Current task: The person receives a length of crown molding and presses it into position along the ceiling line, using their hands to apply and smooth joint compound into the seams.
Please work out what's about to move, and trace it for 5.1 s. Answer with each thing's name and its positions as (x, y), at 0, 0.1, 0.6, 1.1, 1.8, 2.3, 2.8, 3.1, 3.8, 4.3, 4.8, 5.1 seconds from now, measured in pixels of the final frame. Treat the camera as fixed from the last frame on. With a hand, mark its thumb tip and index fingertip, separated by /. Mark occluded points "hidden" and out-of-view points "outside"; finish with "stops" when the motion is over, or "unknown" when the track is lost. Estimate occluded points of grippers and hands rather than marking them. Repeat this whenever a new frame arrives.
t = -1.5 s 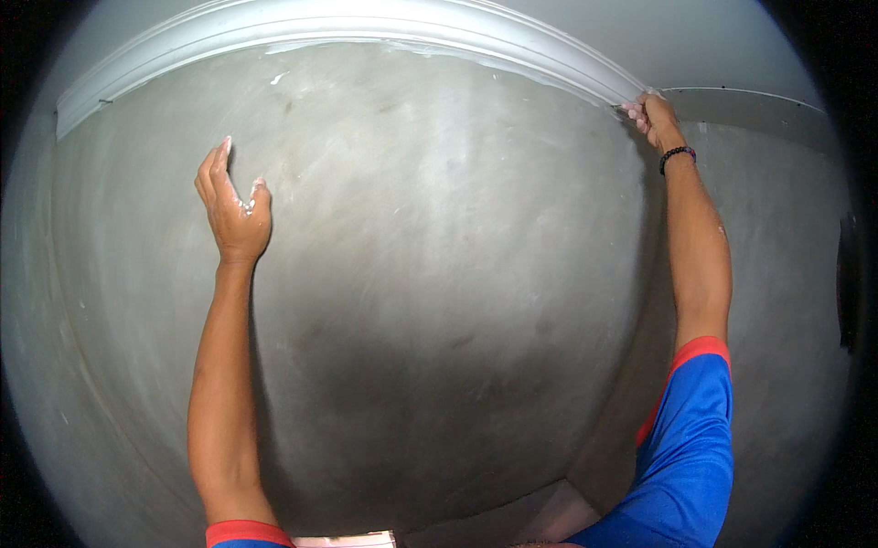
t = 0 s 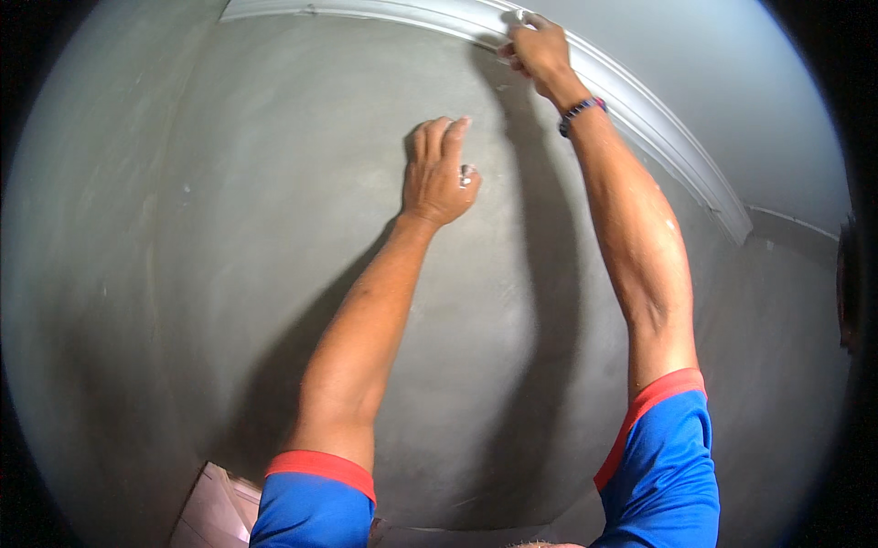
left hand: (463, 167)/(462, 119) (463, 165)/(461, 117) (472, 162)/(466, 116) (477, 161)/(471, 117) (473, 154)/(466, 111) (471, 159)/(467, 116) (475, 159)/(465, 121) (464, 156)/(461, 114) (455, 155)/(456, 114) (451, 152)/(452, 113) (454, 151)/(449, 109) (427, 146)/(421, 106)
right hand: (512, 40)/(508, 39) (508, 44)/(502, 34) (475, 44)/(448, 22) (501, 51)/(467, 30) (528, 56)/(488, 39) (619, 110)/(583, 92) (462, 53)/(434, 27) (468, 59)/(458, 28) (630, 120)/(596, 102) (626, 138)/(603, 111) (652, 149)/(626, 118) (681, 189)/(661, 153)

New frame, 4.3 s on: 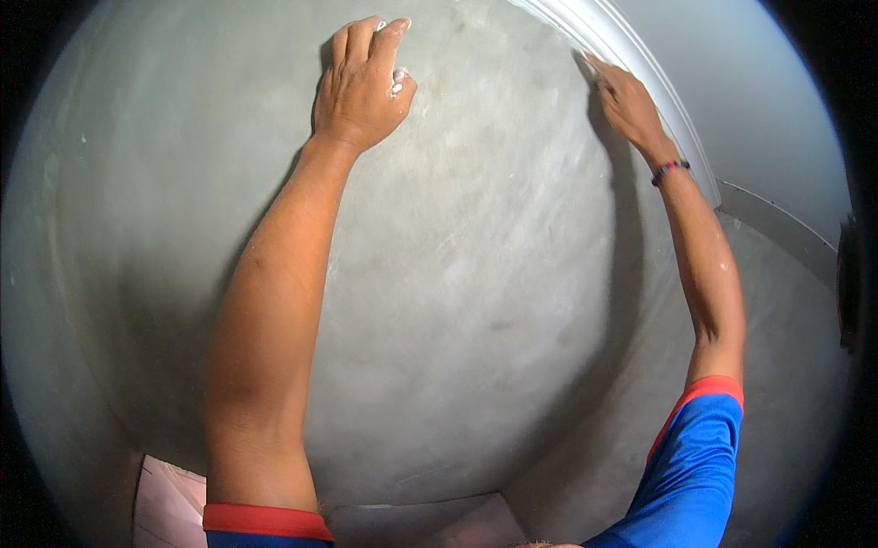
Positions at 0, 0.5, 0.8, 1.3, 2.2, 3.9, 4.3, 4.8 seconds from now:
left hand: (400, 72)/(408, 23) (404, 69)/(405, 17) (370, 64)/(370, 15) (394, 75)/(407, 30) (582, 267)/(722, 122) unknown
right hand: (613, 92)/(589, 60) (638, 112)/(613, 74) (662, 160)/(645, 120) (655, 166)/(658, 157) (767, 106)/(732, 82) unknown

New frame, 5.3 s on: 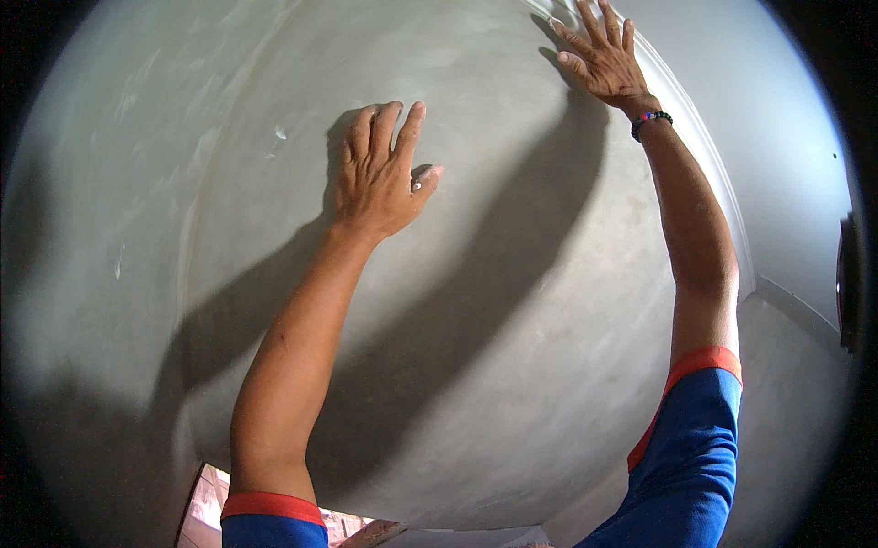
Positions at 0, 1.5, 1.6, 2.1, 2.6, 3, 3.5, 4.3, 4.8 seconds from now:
left hand: (432, 170)/(418, 105) (424, 165)/(407, 101) (447, 172)/(436, 108) (415, 166)/(403, 106) (415, 167)/(401, 110) (419, 171)/(406, 112) (426, 173)/(411, 118) (432, 172)/(413, 112) (424, 169)/(410, 113)
right hand: (550, 53)/(547, 15) (535, 25)/(540, 17) (588, 70)/(591, 44) (668, 182)/(676, 168) (672, 168)/(682, 174) (599, 114)/(624, 102) (579, 71)/(599, 69) outside outside

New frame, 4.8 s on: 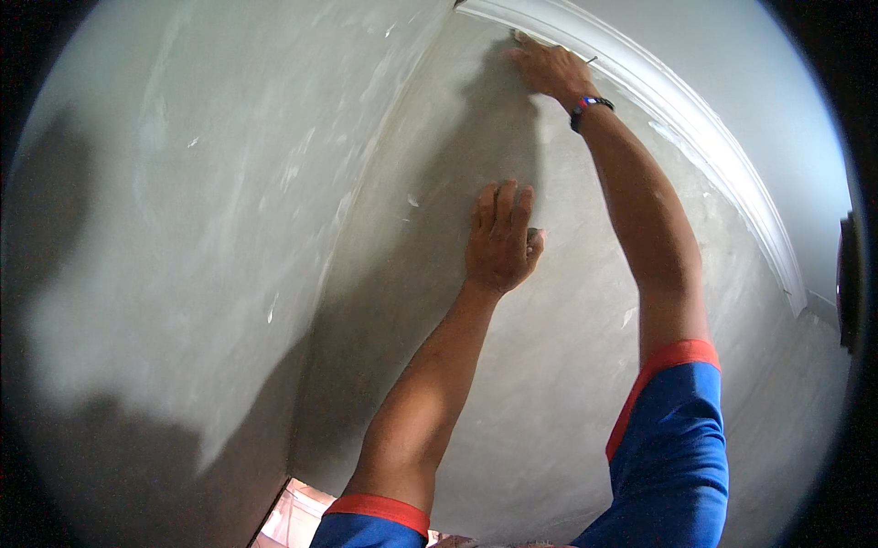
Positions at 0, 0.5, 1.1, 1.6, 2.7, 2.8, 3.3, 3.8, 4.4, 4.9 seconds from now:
left hand: (539, 235)/(528, 189) (538, 235)/(524, 191) (537, 236)/(524, 193) (533, 233)/(525, 191) (542, 230)/(528, 185) (543, 232)/(531, 189) (531, 225)/(522, 185) (487, 210)/(471, 175) (458, 198)/(443, 164) (464, 201)/(455, 169)
right hand: (511, 51)/(516, 38) (519, 19)/(517, 2) (552, 16)/outside (632, 64)/(620, 37) (528, 45)/(506, 21) (554, 60)/(534, 33) (583, 88)/(565, 58) (577, 91)/(553, 65) (535, 86)/(524, 61) (495, 55)/(482, 32)

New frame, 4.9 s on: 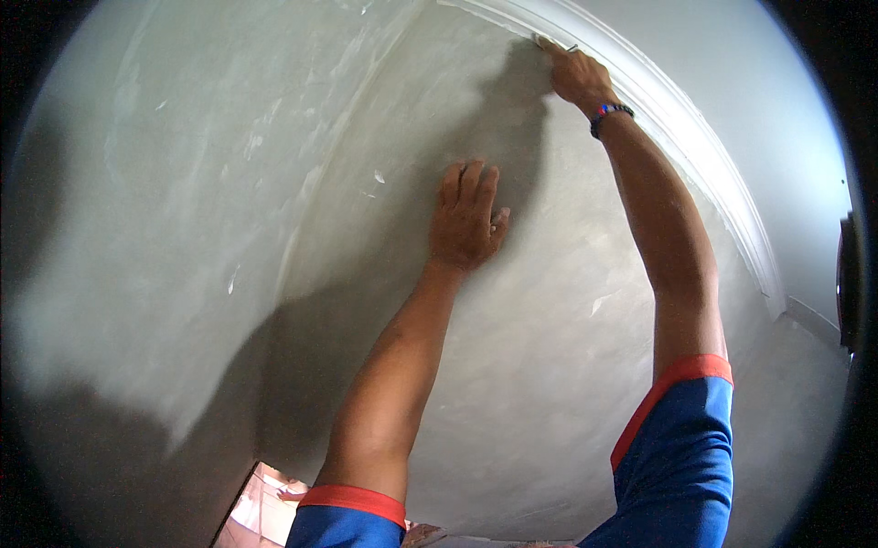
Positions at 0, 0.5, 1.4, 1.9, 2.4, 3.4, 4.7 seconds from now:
left hand: (502, 211)/(493, 170) (510, 218)/(502, 175) (511, 223)/(507, 182) (496, 214)/(491, 177) (486, 211)/(489, 174) (490, 220)/(494, 179) (494, 224)/(495, 182)
right hand: (555, 65)/(543, 40) (535, 63)/(538, 52) (565, 92)/(574, 65) (657, 168)/(654, 135) (722, 254)/(727, 223) (748, 236)/(762, 256) (702, 142)/(719, 172)

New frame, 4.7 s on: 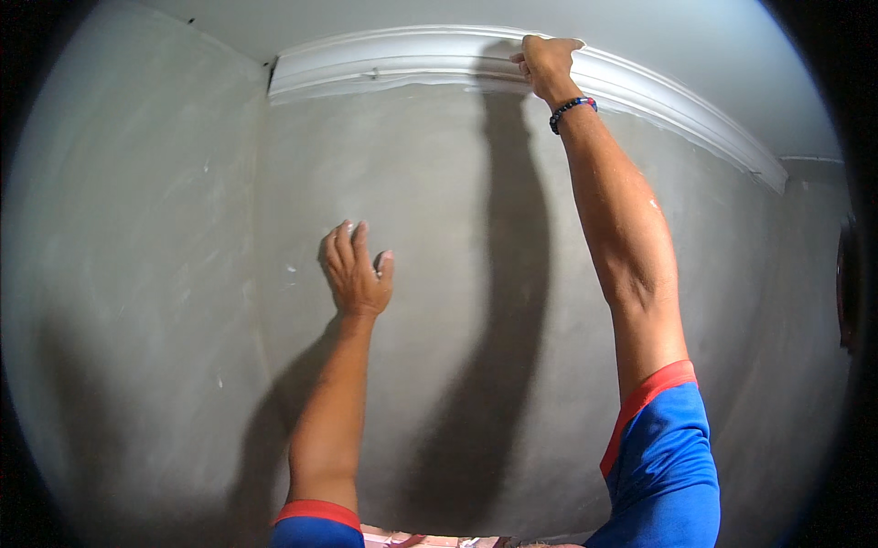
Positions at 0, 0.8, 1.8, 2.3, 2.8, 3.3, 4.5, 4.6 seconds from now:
left hand: (386, 255)/(361, 225) (401, 254)/(371, 223) (411, 253)/(381, 222) (408, 249)/(376, 220) (409, 249)/(378, 220) (407, 249)/(373, 220) (396, 250)/(370, 222) (394, 251)/(369, 222)
right hand: (528, 45)/(576, 55) (351, 67)/(352, 54) (313, 86)/(292, 62) (304, 66)/(279, 50) (307, 69)/(297, 48) (302, 84)/(303, 61) (441, 105)/(440, 78) (476, 110)/(479, 81)

